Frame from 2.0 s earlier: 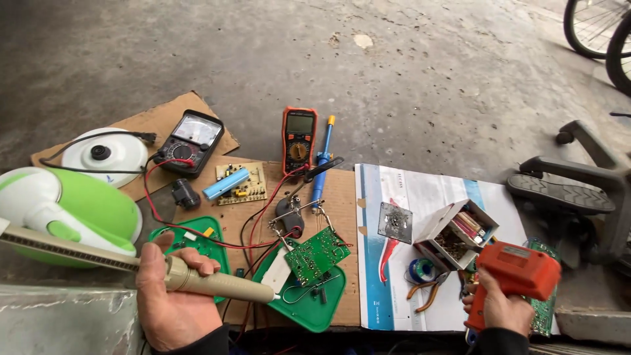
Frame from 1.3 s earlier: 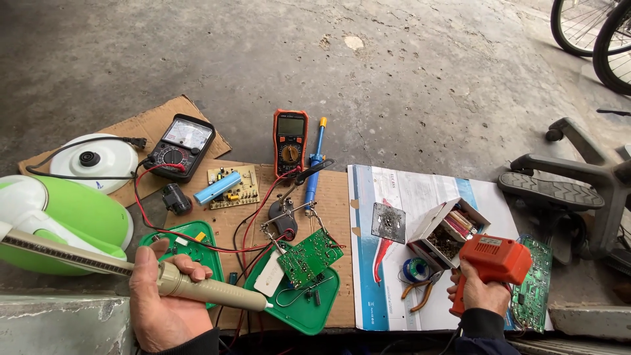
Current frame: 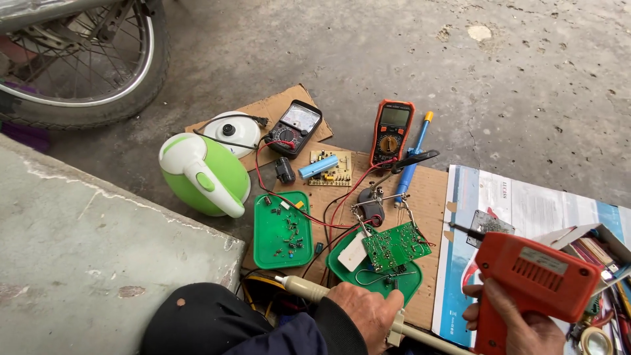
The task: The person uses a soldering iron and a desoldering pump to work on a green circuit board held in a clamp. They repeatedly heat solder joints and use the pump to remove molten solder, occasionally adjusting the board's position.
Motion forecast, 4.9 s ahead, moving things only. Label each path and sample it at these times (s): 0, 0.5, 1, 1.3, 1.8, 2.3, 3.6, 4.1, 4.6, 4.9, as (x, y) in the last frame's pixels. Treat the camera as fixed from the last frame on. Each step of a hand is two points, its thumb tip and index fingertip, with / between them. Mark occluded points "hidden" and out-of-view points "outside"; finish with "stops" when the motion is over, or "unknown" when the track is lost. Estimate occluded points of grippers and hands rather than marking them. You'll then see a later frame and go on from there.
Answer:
beige desoldering pump: (399, 327) (419, 324) (442, 338) (431, 333) (267, 198) (274, 215) (289, 224) stops
orange soldering gun: (527, 278) (523, 279) (514, 278) (533, 282) (520, 258) (465, 255) (452, 256) (452, 257) (451, 255) (450, 252)
left hand: (383, 319)/(386, 306) (427, 327)/(420, 301) (443, 328)/(442, 311) (420, 320)/(427, 306) (307, 202)/(305, 201) (301, 197)/(308, 201) (311, 203)/(318, 212) (307, 204)/(316, 211) (303, 205)/(314, 212) (302, 205)/(313, 213)
right hand: (493, 276)/(489, 278) (488, 275)/(486, 272) (474, 272)/(475, 272) (494, 272)/(488, 273) (490, 267)/(488, 264) (442, 268)/(441, 266) (429, 269)/(428, 271) (428, 270)/(429, 270) (430, 269)/(431, 270) (428, 265)/(424, 282)

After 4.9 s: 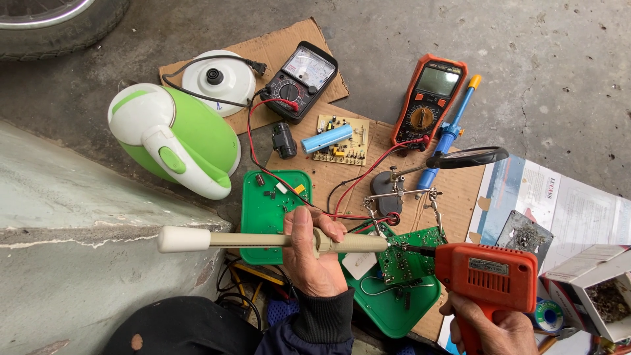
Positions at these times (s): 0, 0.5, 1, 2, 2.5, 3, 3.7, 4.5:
beige desoldering pump: (274, 241) (277, 240) (273, 238) (449, 334) outside outside (430, 262) (331, 167)
orange soldering gun: (485, 279) (485, 278) (485, 279) outside (618, 340) (546, 322) (594, 295) (541, 255)
left hand: (300, 214)/(314, 224) (303, 214)/(316, 223) (294, 208)/(309, 230) (413, 321)/(460, 287) outside/(443, 329) (430, 345)/(425, 338) (445, 283)/(410, 253) (388, 201)/(377, 172)
right hand: (452, 291)/(444, 309) (453, 291)/(450, 292) (452, 291)/(450, 292) (596, 318)/(566, 318) (561, 328)/(552, 320) (503, 315)/(490, 303) (558, 289)/(558, 281) (512, 254)/(509, 252)

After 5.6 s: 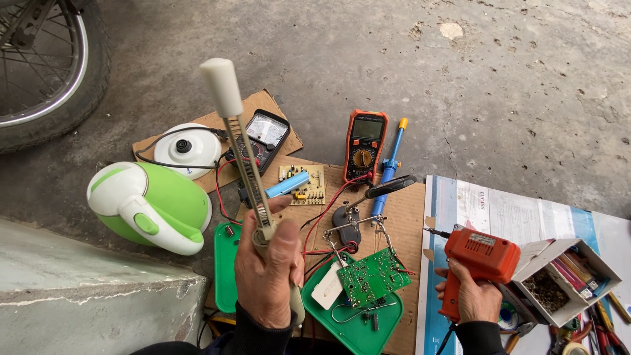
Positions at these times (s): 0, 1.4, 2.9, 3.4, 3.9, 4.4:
beige desoldering pump: (258, 202) (244, 210) (229, 277) (235, 282) stops
orange soldering gun: (478, 258) outside (440, 286) (433, 289) stops
left hand: (289, 223)/(291, 205) (258, 215)/(277, 204) (244, 263)/(269, 251) (257, 261)/(276, 255) stops
right hand: (455, 260)/(455, 260) (591, 339)/(588, 343) (421, 304)/(416, 299) (413, 306)/(410, 301) (411, 304)/(408, 302) (407, 305)/(406, 307)

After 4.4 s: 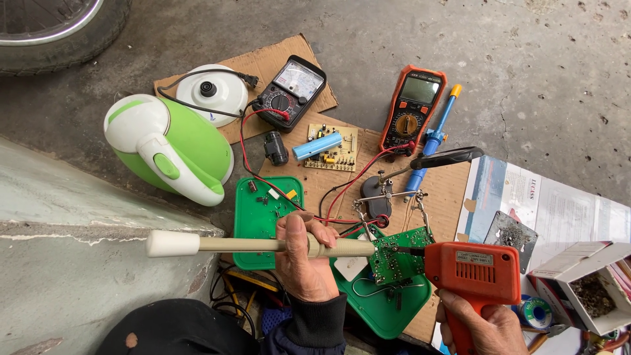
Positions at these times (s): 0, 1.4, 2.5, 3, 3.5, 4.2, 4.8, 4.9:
beige desoldering pump: (262, 246) (260, 242) (267, 240) (268, 240) (260, 236) (447, 286) outside outside
orange soldering gun: (471, 275) (471, 276) (471, 277) (469, 278) (475, 281) outside outside outside
left hand: (292, 220)/(309, 221) (285, 219)/(304, 220) (291, 217)/(308, 224) (300, 214)/(308, 225) (290, 212)/(301, 225) (405, 309)/(406, 259) (399, 341)/(385, 348) (394, 346)/(380, 350)
right hand: (442, 291)/(438, 292) (443, 290)/(443, 281) (440, 291)/(434, 295) (440, 289)/(434, 295) (446, 294)/(441, 294) outside outside/(606, 354) outside

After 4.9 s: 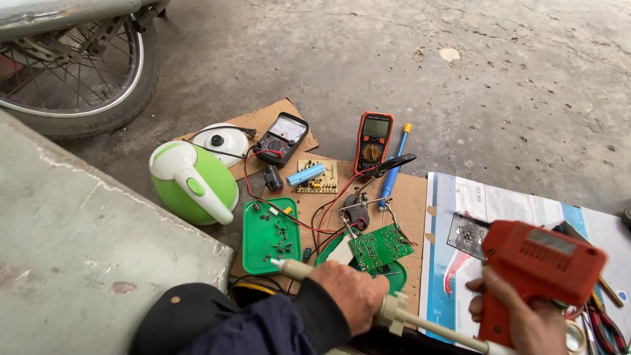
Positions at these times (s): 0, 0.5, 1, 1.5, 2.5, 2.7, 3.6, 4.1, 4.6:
beige desoldering pump: (398, 314) (405, 315) (386, 289) (289, 177) (277, 209) stops
orange soldering gun: (537, 264) (465, 262) (533, 253) (441, 255) (434, 259) stops
left hand: (372, 295)/(362, 297) (389, 303)/(384, 306) (376, 292)/(359, 277) (312, 193)/(313, 180) (299, 195)/(315, 207) (297, 196)/(316, 209) (299, 198)/(318, 221) stops
right hand: (488, 268)/(481, 275) (428, 270)/(431, 266) (490, 253)/(480, 253) (418, 273)/(417, 278) (410, 277)/(411, 283) (409, 276)/(410, 286) stops

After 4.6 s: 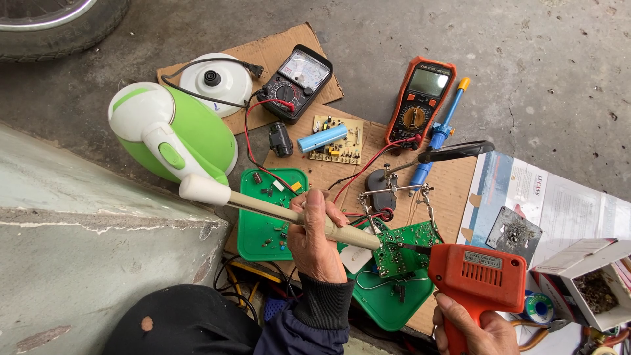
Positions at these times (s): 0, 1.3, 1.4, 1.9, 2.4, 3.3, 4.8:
beige desoldering pump: (283, 213) (279, 220) (278, 220) (276, 221) (273, 215) (434, 205) (430, 354)
orange soldering gun: (475, 279) (475, 276) (475, 276) (475, 277) (475, 276) (575, 315) (529, 304)
left hand: (314, 195)/(331, 223) (303, 197)/(313, 201) (303, 197)/(311, 201) (296, 197)/(309, 206) (285, 186)/(301, 207) (373, 252)/(409, 184) (415, 343)/(424, 332)
right hand: (438, 294)/(440, 301) (441, 293)/(439, 296) (441, 293)/(439, 297) (441, 293)/(438, 298) (441, 293)/(438, 298) (524, 315)/(513, 313) (483, 299)/(482, 290)

